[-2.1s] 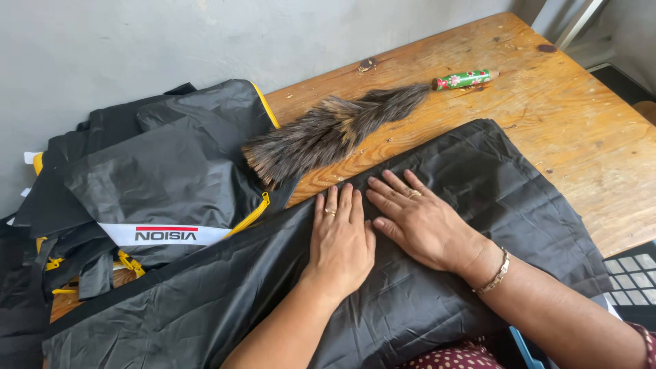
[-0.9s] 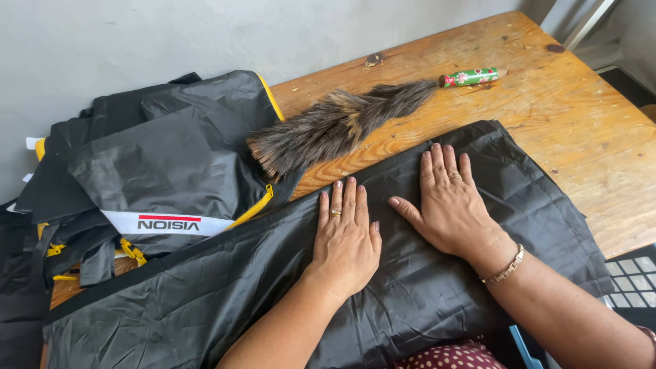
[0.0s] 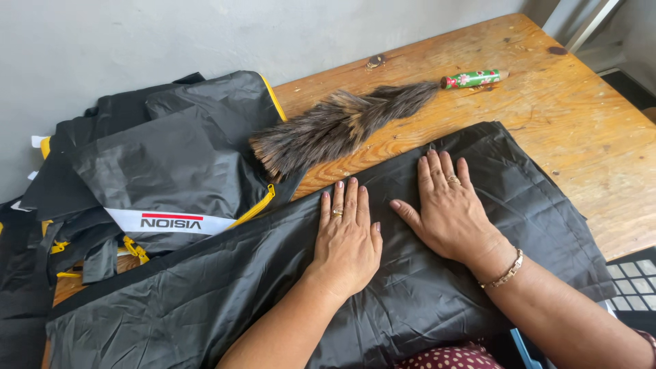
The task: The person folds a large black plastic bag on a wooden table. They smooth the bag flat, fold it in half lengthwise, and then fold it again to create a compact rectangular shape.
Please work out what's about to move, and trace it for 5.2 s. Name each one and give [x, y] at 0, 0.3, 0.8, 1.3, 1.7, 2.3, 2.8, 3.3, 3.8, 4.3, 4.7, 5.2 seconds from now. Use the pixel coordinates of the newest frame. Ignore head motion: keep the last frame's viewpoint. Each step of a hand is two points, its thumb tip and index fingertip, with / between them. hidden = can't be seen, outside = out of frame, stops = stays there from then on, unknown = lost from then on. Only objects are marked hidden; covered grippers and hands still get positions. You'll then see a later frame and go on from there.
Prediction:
large black plastic bag: [355, 275] [356, 274] [360, 276] [359, 275] [357, 275] [352, 275] [345, 282] [333, 286] [336, 285] [340, 278] stops
left hand: [374, 223]/[362, 188] [375, 229]/[362, 190] [374, 230]/[363, 191] [375, 229]/[363, 192] [354, 248]/[316, 207] [393, 254]/[349, 210] [319, 282]/[264, 249] [341, 295]/[308, 255] [354, 294]/[312, 253] [352, 290]/[310, 250] [353, 291]/[315, 251] [359, 292]/[319, 252]
right hand: [389, 204]/[421, 160] [373, 237]/[373, 190] [376, 225]/[385, 182] [368, 249]/[367, 191] [380, 220]/[396, 175] [379, 220]/[397, 173] [384, 220]/[396, 170] outside/[305, 295] [437, 238]/[446, 187] [418, 260]/[409, 207] [344, 335]/[327, 265] [353, 293]/[350, 220]

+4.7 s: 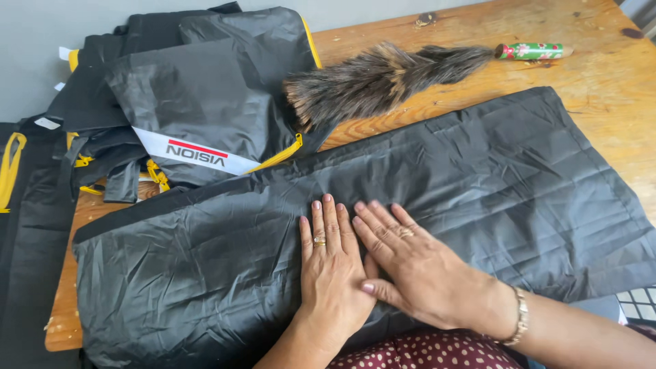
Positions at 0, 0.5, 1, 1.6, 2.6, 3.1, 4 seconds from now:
large black plastic bag: [367, 236] [363, 234] [364, 234] [372, 239] [448, 169] [429, 165] [430, 173]
left hand: [372, 252]/[342, 206] [379, 254]/[345, 207] [374, 255]/[345, 207] [379, 259]/[346, 211] [414, 250]/[380, 194] [388, 250]/[370, 200] [392, 249]/[370, 198]
right hand: [362, 289]/[353, 220] [375, 252]/[385, 178] [441, 187]/[453, 137] [350, 182]/[355, 150] [446, 79]/[458, 61] [374, 286]/[379, 206] [459, 232]/[479, 171]

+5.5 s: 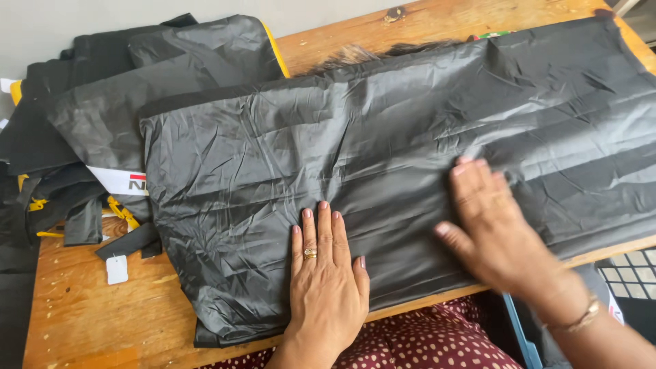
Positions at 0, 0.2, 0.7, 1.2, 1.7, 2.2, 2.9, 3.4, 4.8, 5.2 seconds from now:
large black plastic bag: [402, 179] [407, 181] [405, 179] [402, 178] [395, 180] [396, 177] [403, 179] [405, 178] [408, 185] [415, 186]
left hand: [361, 261]/[337, 212] [370, 258]/[337, 214] [371, 237]/[350, 192] [373, 239]/[348, 197] [373, 247]/[347, 198] [375, 248]/[345, 199] [377, 255]/[343, 205] [379, 259]/[347, 214] [375, 267]/[336, 214] [407, 212]/[386, 151]
right hand: [440, 231]/[454, 167] [494, 190]/[525, 144] [409, 236]/[411, 175] [358, 262]/[364, 185] [486, 162]/[519, 119] [390, 200]/[387, 144] [322, 195]/[299, 158] [309, 209]/[284, 166] [352, 227]/[338, 169] [384, 184]/[384, 127]

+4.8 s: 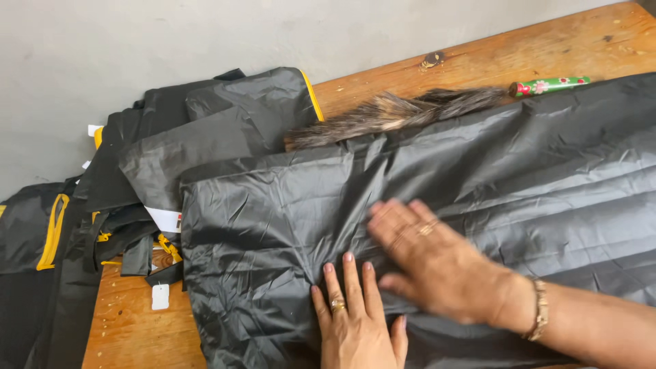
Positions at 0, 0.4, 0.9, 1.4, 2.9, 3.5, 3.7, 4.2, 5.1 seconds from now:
large black plastic bag: [443, 241] [450, 246] [449, 240] [440, 240] [433, 245] [429, 244] [429, 244] [423, 240] [425, 237]
left hand: [405, 322]/[366, 265] [440, 274]/[420, 210] [358, 257]/[318, 213] [445, 230]/[411, 186] outside/[416, 359] [406, 298]/[396, 306] [390, 259]/[382, 266] [380, 254]/[373, 265] [398, 287]/[410, 276]
right hand: [381, 282]/[369, 222] [417, 238]/[419, 181] [416, 236]/[419, 180] [437, 228]/[416, 183] [413, 240]/[407, 186] [455, 322]/[433, 277] outside/[362, 356] [457, 326]/[430, 276] [488, 313]/[517, 314]

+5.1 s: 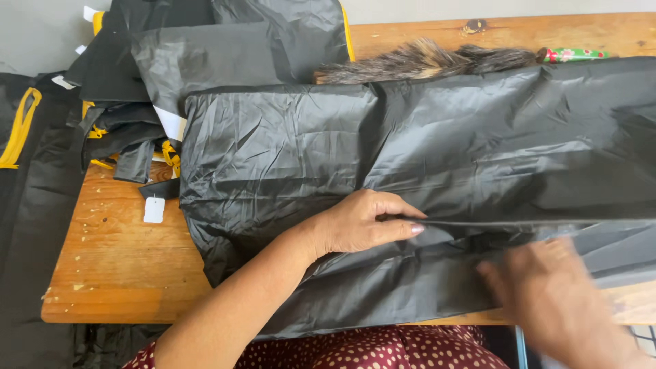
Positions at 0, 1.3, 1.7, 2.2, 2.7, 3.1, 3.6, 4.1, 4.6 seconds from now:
large black plastic bag: [443, 193] [441, 194] [439, 195] [443, 198] [439, 197] [444, 200] [449, 208] [434, 200] [435, 198]
left hand: [418, 230]/[426, 225] [394, 202]/[395, 215] [393, 200]/[401, 199] [403, 243]/[423, 246] [432, 329]/[452, 289] [402, 277]/[378, 217] [399, 165]/[391, 118] [387, 155]/[366, 114] [381, 161]/[368, 120]
right hand: [485, 272]/[510, 277] [434, 250]/[445, 187] [425, 294]/[413, 246] [395, 304]/[386, 246] [483, 294]/[505, 261] [431, 277]/[427, 214] [411, 188]/[412, 132] [459, 115]/[479, 86] [367, 156]/[384, 111]

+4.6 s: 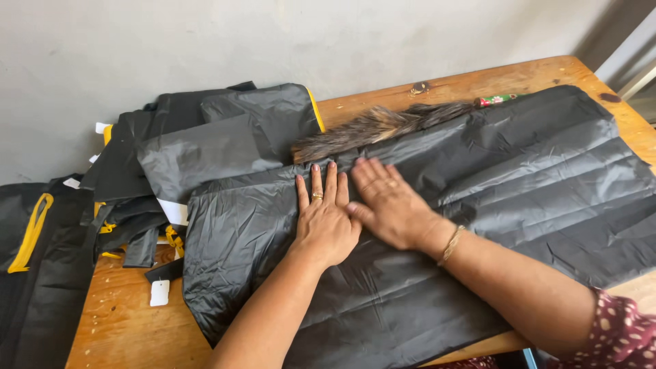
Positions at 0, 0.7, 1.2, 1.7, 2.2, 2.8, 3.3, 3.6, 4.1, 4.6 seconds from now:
large black plastic bag: [412, 238] [410, 238] [410, 238] [412, 238] [420, 236] [418, 238] [429, 236] [432, 263] [424, 266] [416, 267]
left hand: [358, 212]/[342, 178] [357, 207]/[343, 174] [370, 209]/[361, 176] [405, 331]/[384, 262] [403, 327]/[380, 273] [441, 313]/[388, 252] [306, 302]/[256, 281] [412, 303]/[362, 261] [400, 310]/[368, 260] [405, 316]/[368, 262]
right hand: [346, 209]/[354, 168] [361, 270]/[362, 212] [445, 220]/[470, 174] [473, 265]/[492, 206] [391, 321]/[386, 266] [422, 317]/[408, 262] [402, 320]/[410, 259] [411, 356]/[428, 286] [403, 329]/[392, 266] [402, 289]/[380, 238]

